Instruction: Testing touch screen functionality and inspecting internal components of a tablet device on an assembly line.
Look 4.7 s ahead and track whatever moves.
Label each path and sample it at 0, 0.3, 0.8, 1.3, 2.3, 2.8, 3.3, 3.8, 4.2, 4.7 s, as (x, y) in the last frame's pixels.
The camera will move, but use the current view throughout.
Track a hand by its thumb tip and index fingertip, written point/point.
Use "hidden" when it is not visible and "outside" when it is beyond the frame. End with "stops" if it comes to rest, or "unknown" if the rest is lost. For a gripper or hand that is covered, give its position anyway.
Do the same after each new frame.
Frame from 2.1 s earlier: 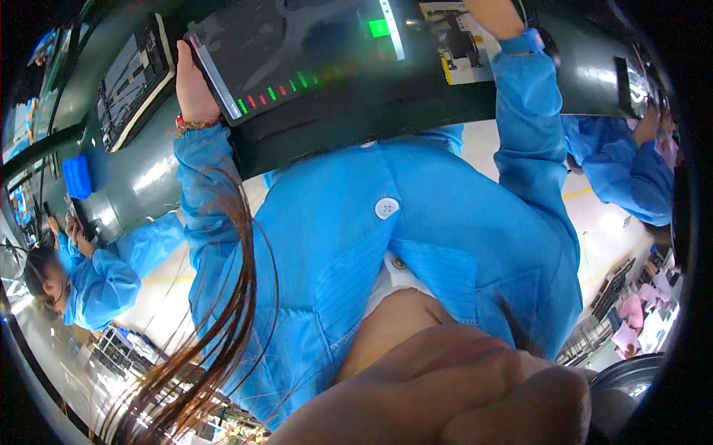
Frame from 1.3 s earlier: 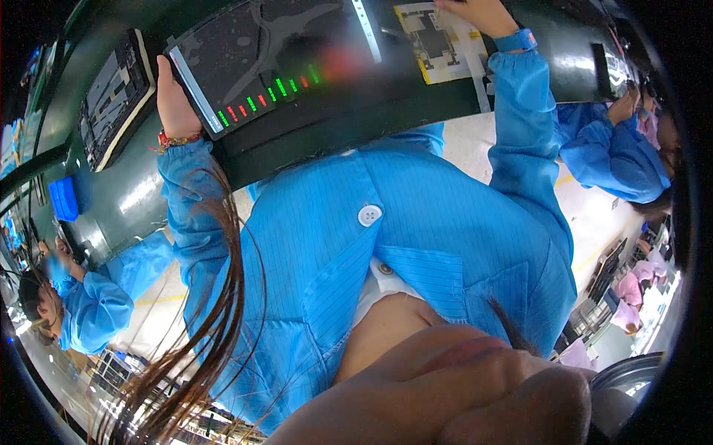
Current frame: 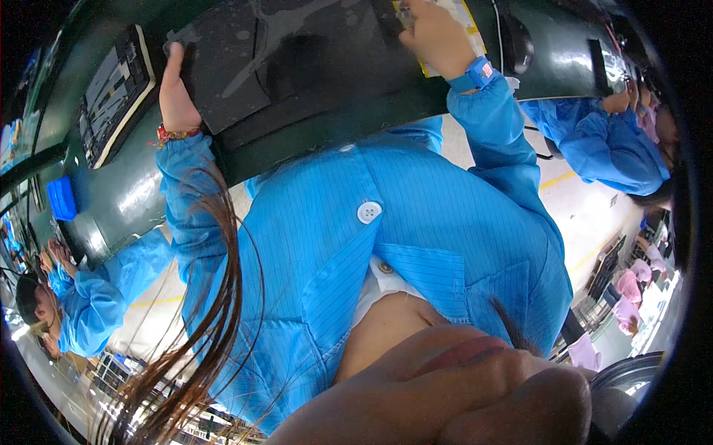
tablet screen assembly: (284, 56) (282, 21) (315, 53) (302, 62) (313, 74) (309, 58) (302, 58) outside hidden hidden
black marker pen: hidden hidden hidden outside (437, 39) hidden hidden hidden hidden hidden
white power cable: (498, 28) (493, 5) outside stops
left hand: (175, 48)/(196, 38) (171, 71)/(165, 58) (217, 95)/(237, 71) (325, 114)/(333, 80) (331, 100)/(334, 78) (317, 99)/(321, 73) (233, 97)/(208, 72) (91, 99)/(90, 69) (88, 176)/(81, 166) (85, 147)/(91, 144)
right hand: (411, 28)/(415, 12) (449, 12)/outside (404, 18)/outside outside (385, 44)/(406, 49) outside (387, 46)/(393, 9) unknown

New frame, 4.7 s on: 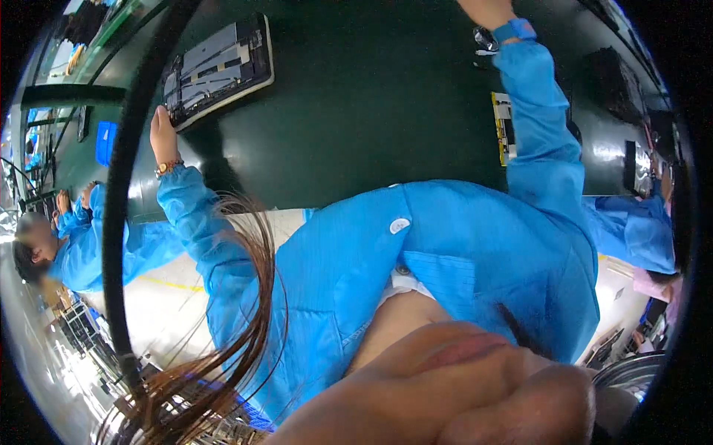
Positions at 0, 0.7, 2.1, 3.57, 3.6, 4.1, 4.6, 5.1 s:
tablet screen assembly: (215, 69) (223, 50) (432, 165) (427, 137) (427, 138) (409, 129) (406, 122) (397, 117)
left hand: (158, 107)/(163, 107) (146, 112)/(157, 94) (377, 187)/(395, 180) (366, 120)/(367, 111) (371, 122)/(371, 113) (420, 174)/(441, 136) (427, 159)/(450, 133) (504, 123)/(504, 115)
right hand: outside outside (486, 173)/(484, 127) (505, 128)/(504, 115) (503, 130)/(502, 116) (483, 105)/(481, 95) (521, 105)/(518, 101) (508, 118)/(509, 110)

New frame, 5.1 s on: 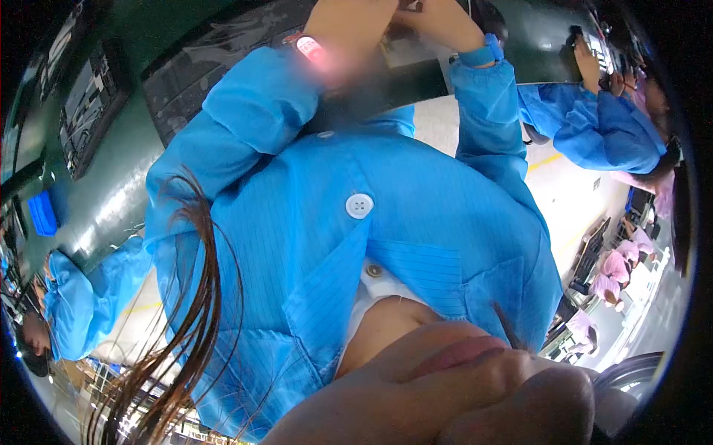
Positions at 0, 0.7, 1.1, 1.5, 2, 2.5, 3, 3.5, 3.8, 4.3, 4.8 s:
tablet screen assembly: (245, 61) (248, 61) (248, 57) (247, 56) (246, 57) (245, 55) (245, 56) (259, 56) (270, 56) (270, 65) (268, 63)
left hand: (384, 17)/(383, 9) (355, 26)/(358, 16) (367, 29)/(359, 28) (361, 35)/(354, 34) (358, 34)/(351, 33) (359, 33)/(351, 31) (359, 33)/(349, 31) (355, 29)/(351, 10) (268, 13)/outside (365, 15)/outside (352, 28)/(350, 16)
right hand: (391, 12)/(393, 4) (394, 31)/(387, 26) (391, 18)/(388, 16) (391, 18)/(388, 16) (386, 22)/(384, 17) (384, 21)/(383, 18) (380, 26)/(384, 20) (375, 27)/(378, 9) (373, 34)/(362, 1) (373, 1)/(371, 9) outside/(383, 9)

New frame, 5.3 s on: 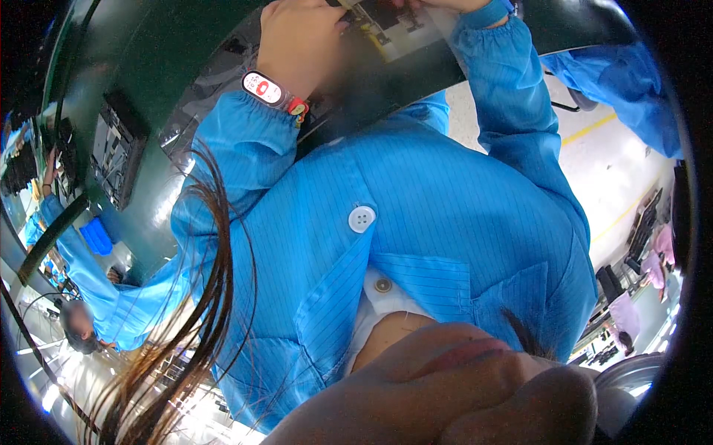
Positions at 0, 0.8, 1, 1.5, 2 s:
tablet screen assembly: (267, 80) (262, 82) (260, 81) (278, 87) (260, 96)
white power cable: (473, 2) (473, 2) (473, 2) (473, 2) outside
left hand: (341, 22)/(338, 9) (340, 20)/(341, 9) (340, 21)/(342, 9) (222, 76)/(211, 48) (180, 160)/(166, 147)
right hand: outside (379, 41)/(362, 23) (376, 40)/(360, 20) (382, 23)/(365, 6) outside

